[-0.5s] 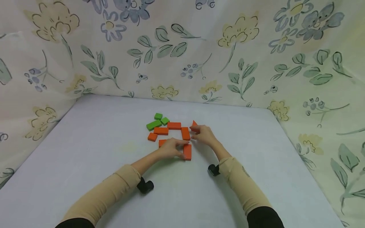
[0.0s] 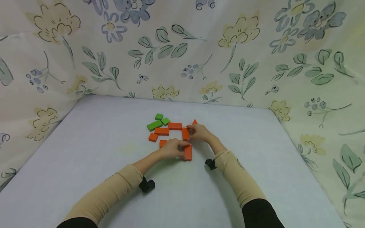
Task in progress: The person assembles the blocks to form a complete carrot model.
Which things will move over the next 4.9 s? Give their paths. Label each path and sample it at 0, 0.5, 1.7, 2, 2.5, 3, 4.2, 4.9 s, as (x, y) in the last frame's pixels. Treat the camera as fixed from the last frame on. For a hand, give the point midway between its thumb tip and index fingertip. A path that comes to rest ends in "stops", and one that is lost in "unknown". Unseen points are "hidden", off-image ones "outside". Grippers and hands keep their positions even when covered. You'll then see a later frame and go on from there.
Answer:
orange rectangular block: (185, 134) (192, 138) (191, 151) stops
orange rectangular block: (175, 126) (175, 126) (175, 126) (175, 126) (175, 126) (175, 126) (180, 130) (182, 131)
right hand: (187, 133) (193, 139) (192, 153) (191, 153) (190, 152) (183, 130) stops

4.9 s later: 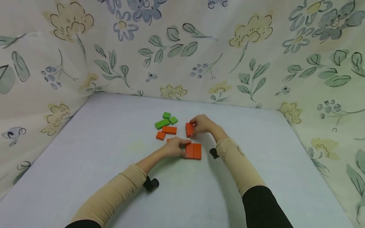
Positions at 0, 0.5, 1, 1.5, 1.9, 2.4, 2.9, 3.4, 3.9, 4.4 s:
orange rectangular block: (189, 130) (201, 131) (208, 145) (206, 151) stops
right hand: (190, 130) (202, 131) (210, 146) (208, 153) (206, 154) (206, 154) (205, 145) (174, 134) (162, 135) (161, 134)

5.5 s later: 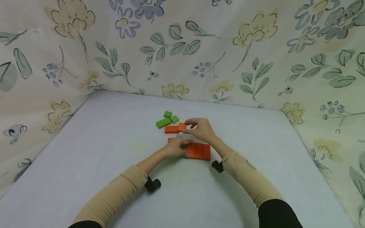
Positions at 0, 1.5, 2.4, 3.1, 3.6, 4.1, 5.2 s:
orange square block: (182, 127) (195, 164) stops
orange square block: (171, 140) (171, 140) (171, 140) (171, 140) (171, 139) (173, 135) (206, 142)
right hand: (184, 128) (197, 166) (197, 158) (170, 137) (173, 137) (176, 135) (209, 144)

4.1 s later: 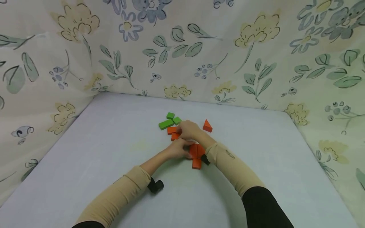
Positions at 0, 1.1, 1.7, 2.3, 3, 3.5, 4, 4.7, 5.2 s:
orange square block: (176, 136) (208, 144) (208, 164) (206, 165) stops
right hand: (178, 136) (211, 146) (210, 166) (208, 168) (206, 167) (200, 167) (195, 166) (189, 135) (179, 131)

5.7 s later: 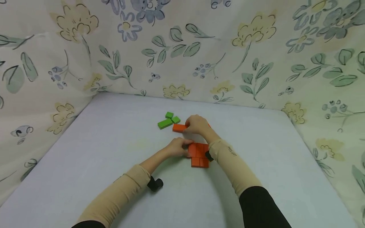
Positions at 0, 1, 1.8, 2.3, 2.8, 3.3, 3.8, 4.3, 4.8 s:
orange rectangular block: (180, 128) (202, 142) (203, 168) (201, 173) stops
right hand: (185, 129) (208, 145) (210, 171) (208, 175) (208, 174) (209, 172) (212, 131) (209, 127) (209, 130)

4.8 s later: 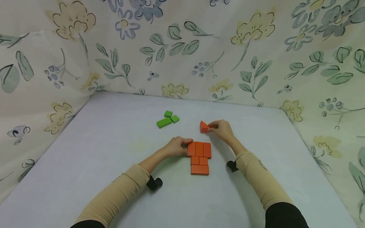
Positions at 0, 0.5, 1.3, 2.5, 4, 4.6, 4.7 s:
orange triangular block: (204, 127) (208, 135) (204, 158) (200, 178) stops
right hand: (208, 129) (213, 138) (209, 161) (206, 179) (207, 176) (211, 140) (207, 137)

